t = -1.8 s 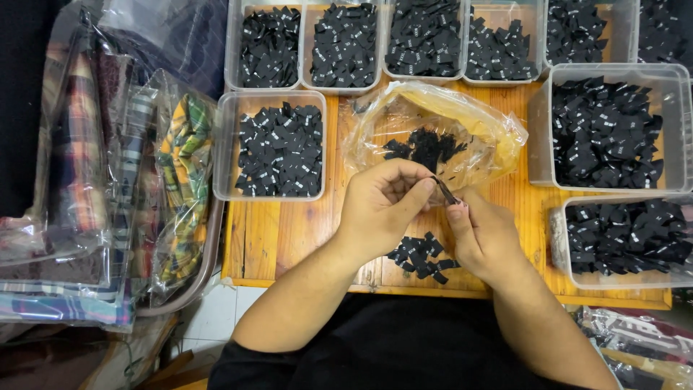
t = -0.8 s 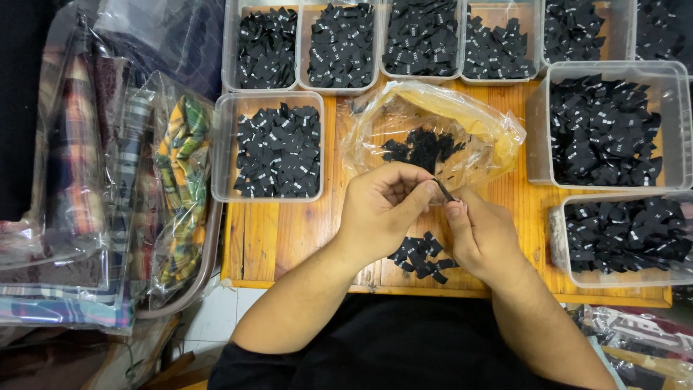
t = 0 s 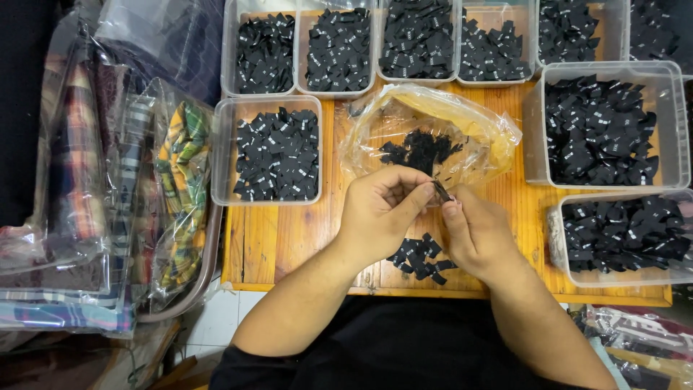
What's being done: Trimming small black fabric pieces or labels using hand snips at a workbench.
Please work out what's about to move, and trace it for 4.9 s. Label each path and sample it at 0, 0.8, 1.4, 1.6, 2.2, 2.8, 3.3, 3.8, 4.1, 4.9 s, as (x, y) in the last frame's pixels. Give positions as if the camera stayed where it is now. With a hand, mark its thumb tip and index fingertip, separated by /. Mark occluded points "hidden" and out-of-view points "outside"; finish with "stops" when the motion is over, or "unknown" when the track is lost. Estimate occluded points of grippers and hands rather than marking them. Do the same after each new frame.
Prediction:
pink-handled thread snips: (452, 203) (455, 194) (456, 193) (450, 197) (448, 200) (446, 201) (457, 195) (481, 195) (485, 194) (523, 225)
small black fabric label: (431, 183) (430, 179) (428, 176) (430, 176) (431, 182) (428, 182) (426, 175) (420, 168) (438, 186) (470, 213)
left hand: (429, 186)/(435, 184) (429, 181)/(434, 179) (424, 179)/(431, 170) (428, 179)/(433, 171) (428, 186)/(433, 181) (429, 187)/(432, 182) (421, 180)/(427, 171) (412, 176)/(426, 154) (425, 194)/(435, 155) (429, 177)/(431, 168)
right hand: (454, 201)/(441, 213) (462, 194)/(449, 221) (468, 191)/(450, 218) (461, 195)/(445, 221) (452, 202)/(440, 211) (451, 201)/(439, 215) (468, 191)/(447, 214) (461, 193)/(449, 189) (451, 190)/(451, 183) (488, 216)/(491, 210)

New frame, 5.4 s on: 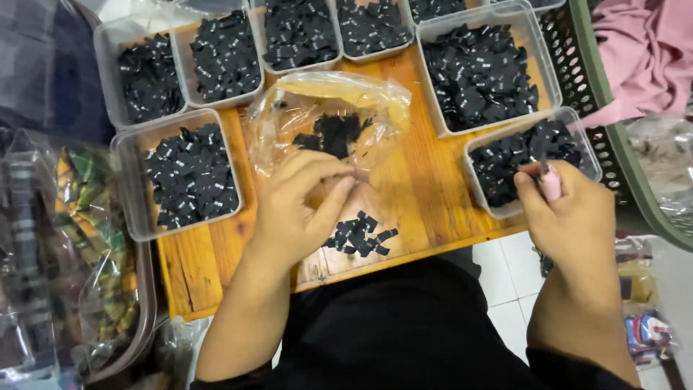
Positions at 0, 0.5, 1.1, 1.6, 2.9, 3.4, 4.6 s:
pink-handled thread snips: (549, 180) (464, 217) (428, 210) (396, 217) (375, 201) (374, 199) (360, 189)
small black fabric label: hidden hidden (330, 240) (339, 223) (341, 190) (342, 193) (337, 178)
left hand: (351, 178)/(355, 173) (329, 242)/(340, 232) (328, 244)/(325, 241) (334, 228)/(336, 221) (334, 191)/(338, 182) (337, 194)/(341, 186) (333, 181)/(336, 176)
right hand: (525, 177)/(523, 175) (441, 216)/(435, 197) (403, 216)/(396, 199) (372, 224)/(365, 208) (374, 206)/(369, 200) (371, 207)/(370, 200) (356, 184)/(358, 199)

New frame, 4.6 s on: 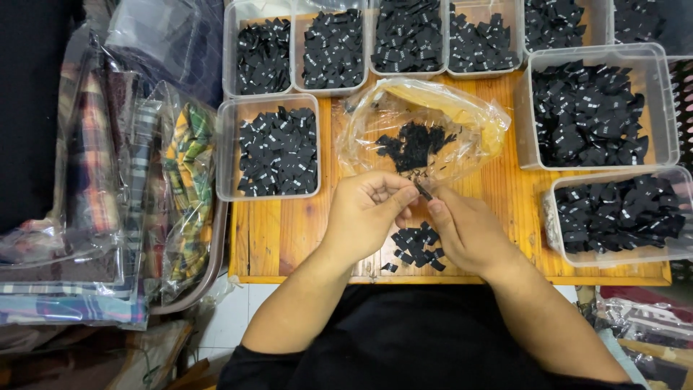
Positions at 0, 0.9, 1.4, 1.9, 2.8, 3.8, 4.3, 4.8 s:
pink-handled thread snips: (434, 203) (467, 193) (471, 204) (482, 196) (475, 204) (437, 216) (435, 212) (433, 209)
small black fabric label: (417, 187) (425, 194) (434, 218) (436, 209) (432, 196) (421, 200) (420, 197) (417, 193)
left hand: (413, 190)/(416, 186) (419, 194)/(427, 182) (426, 215)/(440, 226) (415, 204)/(434, 181) (427, 199)/(431, 185) (421, 198)/(421, 189) (419, 193)/(420, 187) (417, 192)/(419, 186)
right hand: (434, 197)/(428, 212) (456, 195)/(440, 197) (445, 220)/(433, 207) (447, 207)/(443, 203) (440, 202)/(436, 199) (442, 219)/(429, 226) (438, 214)/(425, 221) (435, 209)/(426, 223)

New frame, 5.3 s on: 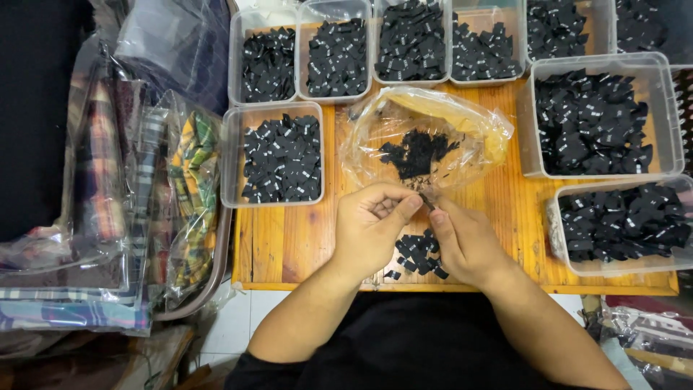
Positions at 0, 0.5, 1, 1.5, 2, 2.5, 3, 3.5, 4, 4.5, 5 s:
pink-handled thread snips: (435, 211) (435, 207) (440, 208) (434, 209) (446, 205) (438, 213) (438, 213) (444, 212) (440, 213) (440, 213) (477, 198)
left hand: (418, 194)/(420, 191) (417, 192)/(421, 190) (420, 193)/(424, 190) (420, 193)/(424, 192) (417, 195)/(420, 187) (420, 197)/(421, 189) (419, 194)/(421, 187) (417, 198)/(418, 186) (419, 198)/(419, 186) (422, 200)/(422, 190) (429, 206)/(430, 190)
right hand: (437, 212)/(435, 233) (441, 207)/(436, 232) (446, 203)/(436, 234) (438, 204)/(429, 227) (451, 205)/(432, 227) (442, 213)/(428, 229) (442, 210)/(427, 225) (452, 211)/(436, 236) (443, 209)/(431, 232) (444, 210)/(435, 231) (473, 203)/(451, 205)

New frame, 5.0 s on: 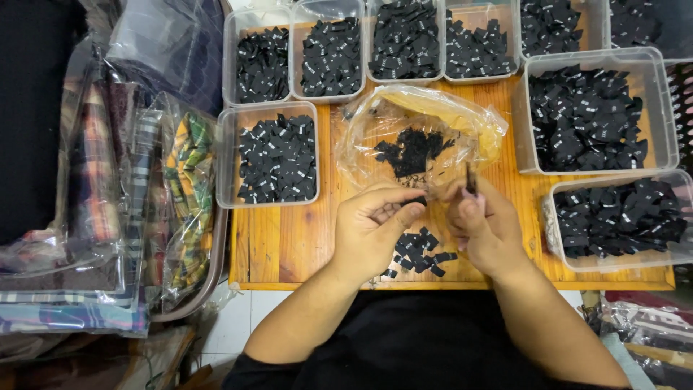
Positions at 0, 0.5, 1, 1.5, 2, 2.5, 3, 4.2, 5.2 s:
pink-handled thread snips: (470, 194) (477, 196) (485, 201) (591, 238) (634, 239) (565, 268) (523, 274) (478, 246) (474, 242)
small black fabric label: (415, 200) (428, 201) (435, 200) hidden hidden hidden hidden hidden hidden
left hand: (421, 202)/(422, 186) (433, 205)/(434, 189) (434, 209)/(431, 186) (399, 264)/(395, 258) (397, 278)/(400, 274) (385, 291)/(407, 290) (408, 292)/(403, 290) (382, 334)/(399, 322) (395, 258)/(396, 256)
right hand: (465, 199)/(444, 202) (441, 189)/(441, 186) (447, 202)/(447, 193) (565, 227)/(570, 221) (608, 231)/(621, 208) (529, 249)/(532, 229) (489, 264)/(489, 240) (454, 247)/(449, 234) (447, 242)/(444, 234)

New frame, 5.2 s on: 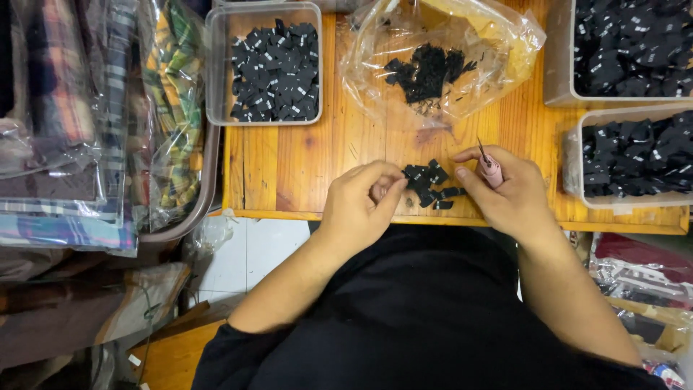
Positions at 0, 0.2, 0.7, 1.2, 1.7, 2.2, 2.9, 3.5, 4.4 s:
pink-handled thread snips: (491, 170) (482, 166) (481, 163) (483, 168) (481, 176) (454, 183) (453, 159) (451, 121) (452, 126)
small black fabric label: (406, 179) (432, 170) (435, 167) (438, 166) (435, 168) (435, 164) (440, 141) (438, 96) (436, 96)
left hand: (404, 182)/(405, 178) (432, 175)/(431, 171) (436, 170)/(439, 154) (430, 166)/(436, 159) (427, 170)/(430, 161) (430, 169)/(431, 164) (437, 142)/(440, 136) (436, 104)/(440, 101) (432, 102)/(437, 99)
right hand: (460, 171)/(458, 161) (449, 163)/(443, 156) (443, 167)/(444, 160) (446, 169)/(448, 158) (461, 174)/(448, 172) (455, 185)/(443, 186) (460, 159)/(443, 170) (457, 116)/(440, 137) (458, 120)/(446, 141)

